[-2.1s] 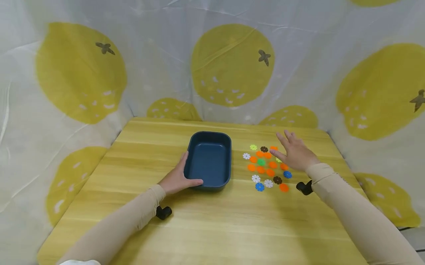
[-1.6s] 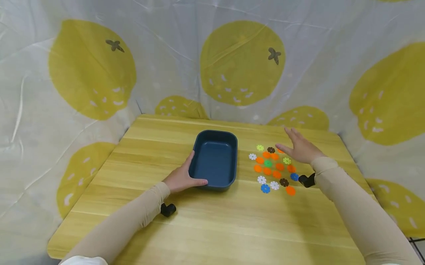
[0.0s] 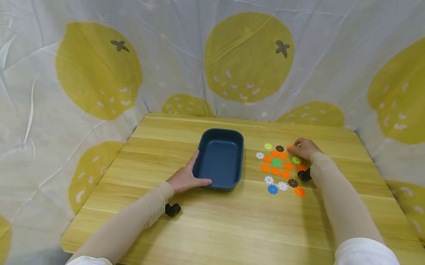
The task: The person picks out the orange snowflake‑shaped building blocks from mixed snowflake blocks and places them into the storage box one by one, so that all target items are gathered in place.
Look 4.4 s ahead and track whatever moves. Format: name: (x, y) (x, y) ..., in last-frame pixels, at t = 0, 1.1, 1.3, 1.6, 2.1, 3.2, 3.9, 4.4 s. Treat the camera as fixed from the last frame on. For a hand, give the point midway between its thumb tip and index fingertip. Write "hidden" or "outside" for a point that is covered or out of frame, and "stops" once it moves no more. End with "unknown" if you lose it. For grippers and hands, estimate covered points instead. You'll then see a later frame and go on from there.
orange snowflake block: (290, 148) (292, 149) (292, 149) (291, 148) (284, 135) (244, 117) (216, 131) (212, 143)
right hand: (288, 147) (288, 150) (289, 149) (289, 147) (281, 133) (242, 116) (214, 128) (212, 141)

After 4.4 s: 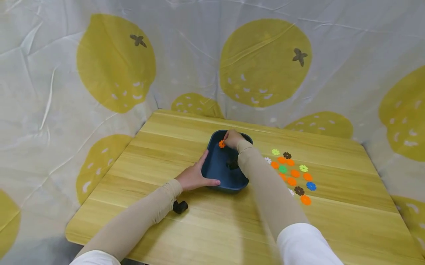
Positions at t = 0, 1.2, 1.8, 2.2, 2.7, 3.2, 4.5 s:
right hand: (221, 142) (227, 136) (266, 136) (288, 152) (289, 161) stops

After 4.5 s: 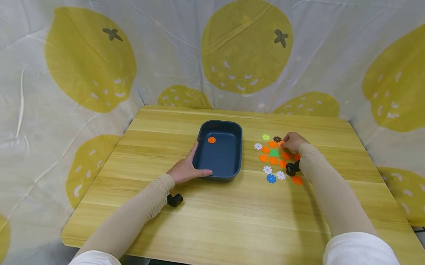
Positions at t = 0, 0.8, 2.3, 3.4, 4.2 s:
orange snowflake block: (282, 144) (281, 137) (231, 123) (222, 139) (222, 139)
right hand: (279, 145) (279, 135) (229, 121) (215, 132) (231, 125)

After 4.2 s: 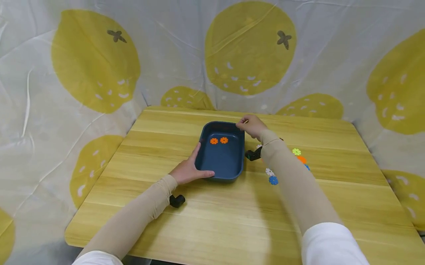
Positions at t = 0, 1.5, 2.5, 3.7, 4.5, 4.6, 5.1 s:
orange snowflake block: (302, 160) (302, 160) (301, 160) (286, 131) (248, 124) (241, 126) (222, 132)
right hand: (234, 126) (297, 159) (297, 158) (283, 129) (244, 122) (238, 123) (219, 129)

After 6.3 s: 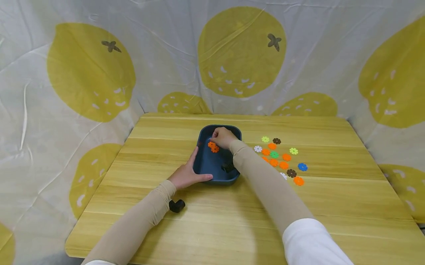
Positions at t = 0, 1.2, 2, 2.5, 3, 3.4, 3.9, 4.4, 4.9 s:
orange snowflake block: (272, 146) (272, 146) (272, 146) (271, 145) (272, 143) (271, 134) (255, 125) (235, 126) (218, 133)
right hand: (208, 141) (255, 132) (269, 146) (269, 146) (274, 142) (272, 133) (254, 123) (236, 124) (217, 131)

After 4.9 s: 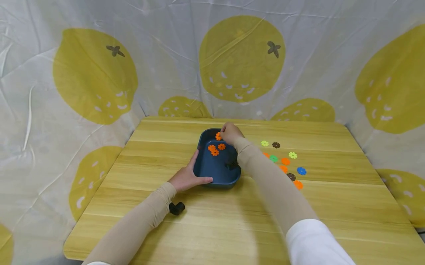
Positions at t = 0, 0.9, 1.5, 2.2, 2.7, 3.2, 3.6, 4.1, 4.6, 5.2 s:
orange snowflake block: (218, 136) (221, 146) stops
orange snowflake block: (267, 155) (267, 155) (267, 155) (267, 155) (267, 155) (267, 155) (265, 154) (265, 154) (264, 144) (244, 136)
right hand: (218, 135) (214, 140) (216, 139) (241, 136) (259, 147) (261, 156) (262, 156) (263, 153) (262, 142) (241, 134)

